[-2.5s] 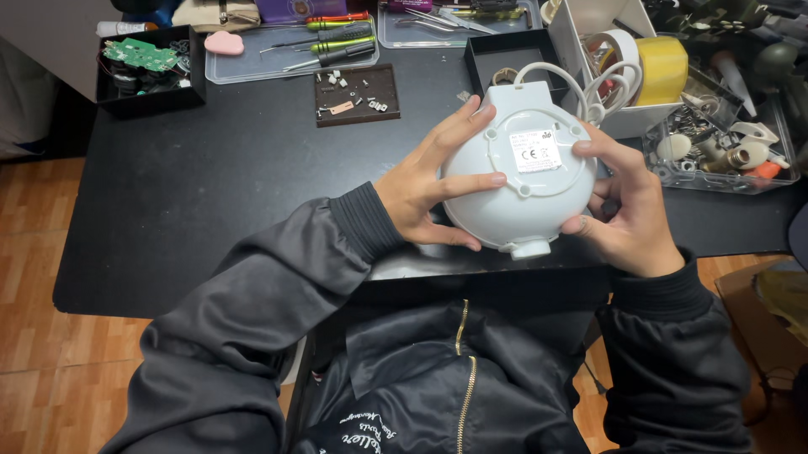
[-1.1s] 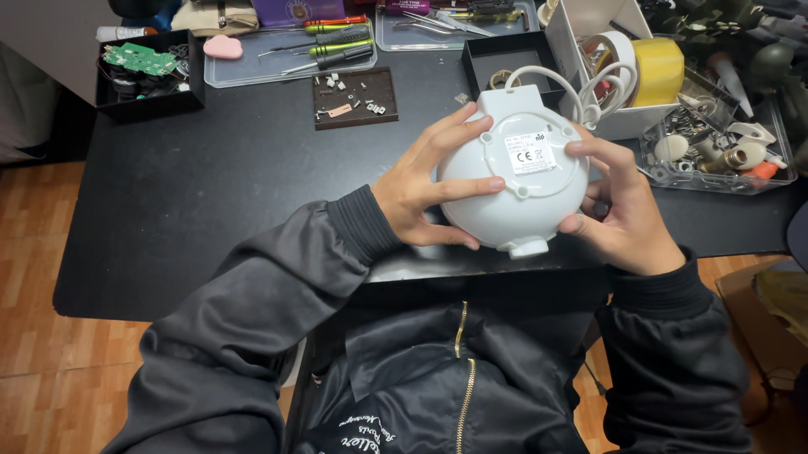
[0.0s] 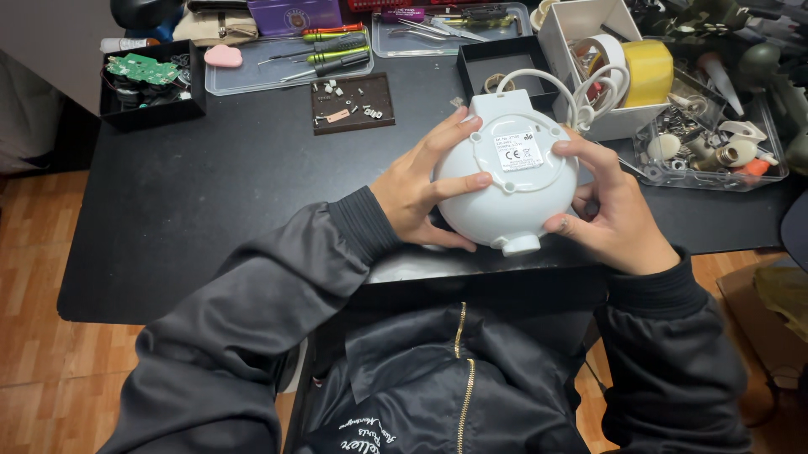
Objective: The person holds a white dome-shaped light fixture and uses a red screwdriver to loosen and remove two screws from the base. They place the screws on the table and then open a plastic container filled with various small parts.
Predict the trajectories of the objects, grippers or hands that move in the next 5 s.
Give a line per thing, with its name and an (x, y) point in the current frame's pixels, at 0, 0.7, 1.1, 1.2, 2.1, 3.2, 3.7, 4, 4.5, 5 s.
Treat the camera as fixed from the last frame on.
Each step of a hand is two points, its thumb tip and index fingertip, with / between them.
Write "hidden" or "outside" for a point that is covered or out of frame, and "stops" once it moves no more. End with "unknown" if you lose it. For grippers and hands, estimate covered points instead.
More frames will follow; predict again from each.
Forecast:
white dome-shaped fixture with cord: (508, 174) (502, 178) (501, 176) (501, 174) (500, 177) (496, 175) (492, 170) (477, 151) (468, 174) (466, 168)
left hand: (476, 251)/(487, 181) (461, 258)/(471, 149) (447, 231)/(470, 142) (459, 237)/(468, 142) (463, 229)/(470, 144) (467, 257)/(463, 144) (453, 247)/(462, 133) (429, 213)/(441, 97) (416, 213)/(444, 93) (402, 161)/(417, 82)
right hand: (545, 223)/(560, 153) (514, 254)/(551, 168) (525, 244)/(549, 157) (516, 232)/(551, 156) (503, 249)/(551, 152) (477, 262)/(545, 153) (493, 258)/(555, 143) (523, 210)/(551, 151) (517, 228)/(535, 167) (493, 242)/(540, 186)

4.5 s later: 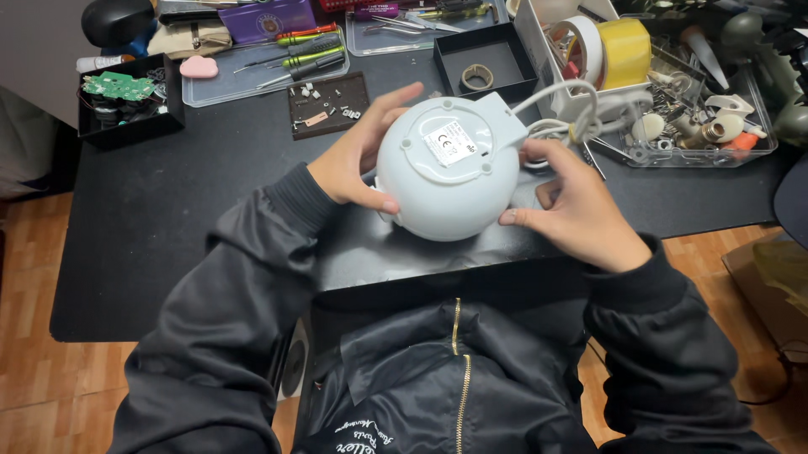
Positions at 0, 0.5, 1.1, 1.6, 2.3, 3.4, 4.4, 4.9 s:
white dome-shaped fixture with cord: (447, 168) (445, 161) (448, 136) (457, 126) (457, 127) (449, 152) (445, 203) (452, 186)
left hand: (396, 211)/(416, 86) (376, 159)/(388, 77) (431, 200)/(392, 82) (449, 201)/(411, 88) (449, 199)/(411, 90) (375, 143)/(390, 124) (374, 161)/(419, 102) (404, 206)/(409, 127)
right hand: (502, 218)/(516, 155) (479, 234)/(523, 174) (467, 271)/(485, 194) (504, 180)/(528, 107) (507, 186)/(524, 112) (538, 185)/(533, 145) (479, 284)/(525, 131) (527, 204)/(522, 143)

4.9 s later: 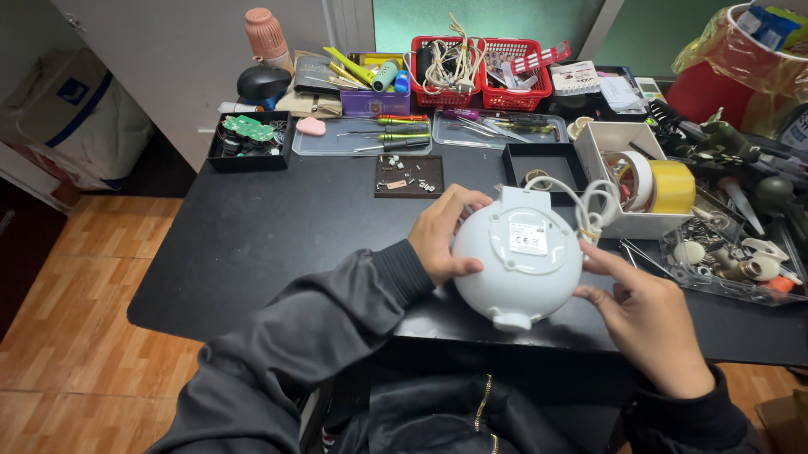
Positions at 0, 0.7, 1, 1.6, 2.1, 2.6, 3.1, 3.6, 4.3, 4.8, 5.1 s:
left hand: (482, 267)/(488, 206) (495, 283)/(495, 207) (496, 289)/(494, 203) (487, 283)/(499, 202) (485, 280)/(502, 202) (486, 305)/(500, 189) (475, 318)/(498, 185) (380, 152)/(377, 147) (378, 164)/(386, 159) (386, 169)/(384, 167) (382, 172)/(382, 170)
right hand: (577, 292)/(581, 239) (593, 303)/(583, 239) (566, 332)/(586, 237) (554, 336)/(580, 242) (549, 336)/(575, 247) (561, 318)/(579, 229) (560, 316)/(572, 229) (555, 319)/(574, 231) (547, 323)/(567, 232) stops

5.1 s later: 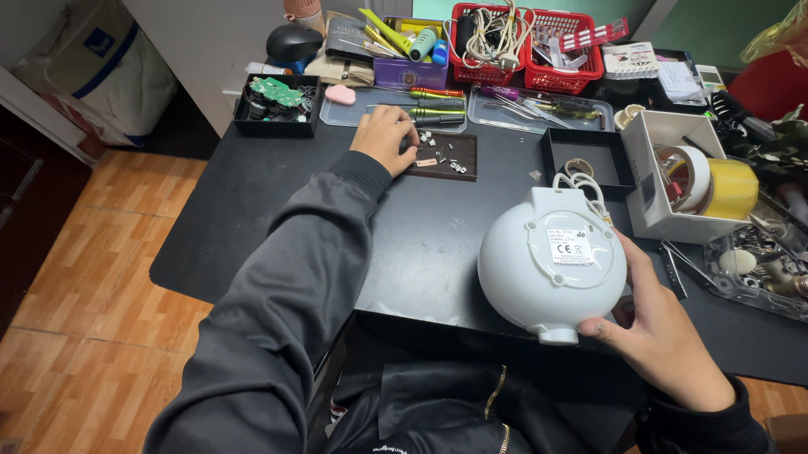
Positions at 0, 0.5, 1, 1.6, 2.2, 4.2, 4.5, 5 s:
white dome-shaped fixture with cord: (552, 266) (551, 265) (551, 264) (553, 267) (558, 267) (560, 272) (560, 273) (563, 279)
red-handled screwdriver: hidden hidden hidden hidden hidden (695, 425) (645, 422) (646, 421)
small metal screw: hidden (422, 139) (503, 186) (554, 265) hidden hidden hidden hidden
left hand: (411, 147)/(412, 146) (419, 140)/(416, 140) (499, 189)/(504, 170) (544, 268)/(551, 259) (559, 283)/(559, 278) (512, 332)/(541, 238) (514, 334)/(543, 245) (514, 338)/(545, 257)
right hand: (581, 324)/(610, 229) (579, 322)/(609, 227) (579, 323)/(611, 226) (575, 324)/(609, 227) (572, 326)/(612, 229) outside/(763, 443) outside/(676, 422) outside/(675, 421)

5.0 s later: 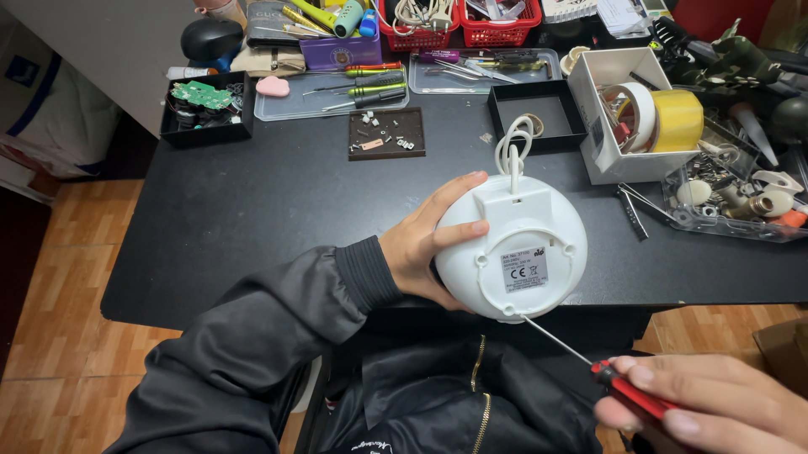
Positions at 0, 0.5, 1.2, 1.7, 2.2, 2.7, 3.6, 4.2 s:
red-handled screwdriver: (606, 375) (596, 375) (567, 360) (564, 356) (560, 355) (569, 350) (555, 349) (558, 342)
right hand: (624, 442)/(631, 371) outside/(626, 366) (591, 413)/(580, 395) (582, 412)/(574, 379) (567, 404)/(570, 379) (603, 412)/(588, 368) (556, 393)/(558, 370) (577, 403)/(582, 385)

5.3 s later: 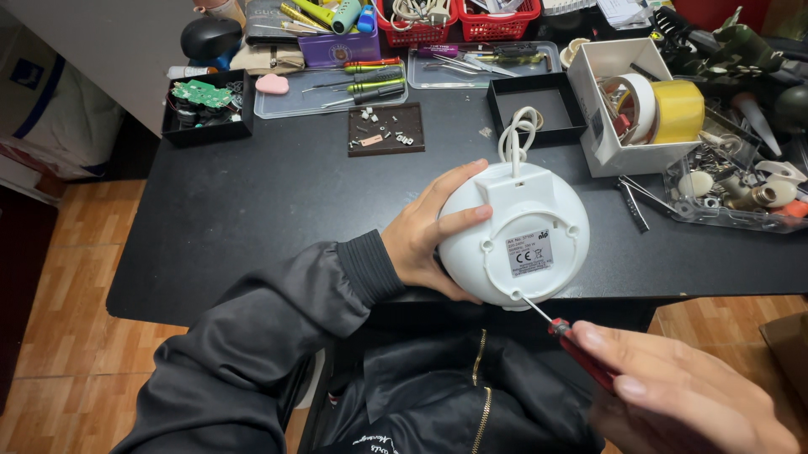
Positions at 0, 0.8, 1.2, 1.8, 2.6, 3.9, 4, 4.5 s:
red-handled screwdriver: (564, 332) (558, 334) (558, 335) (556, 338) stops
right hand: (600, 423)/(606, 380) (597, 437)/(592, 371) (585, 410)/(586, 383) (588, 416)/(576, 392) (576, 400)/(575, 377) (575, 405)/(562, 387) (577, 414)/(563, 386) (578, 413)/(572, 384)

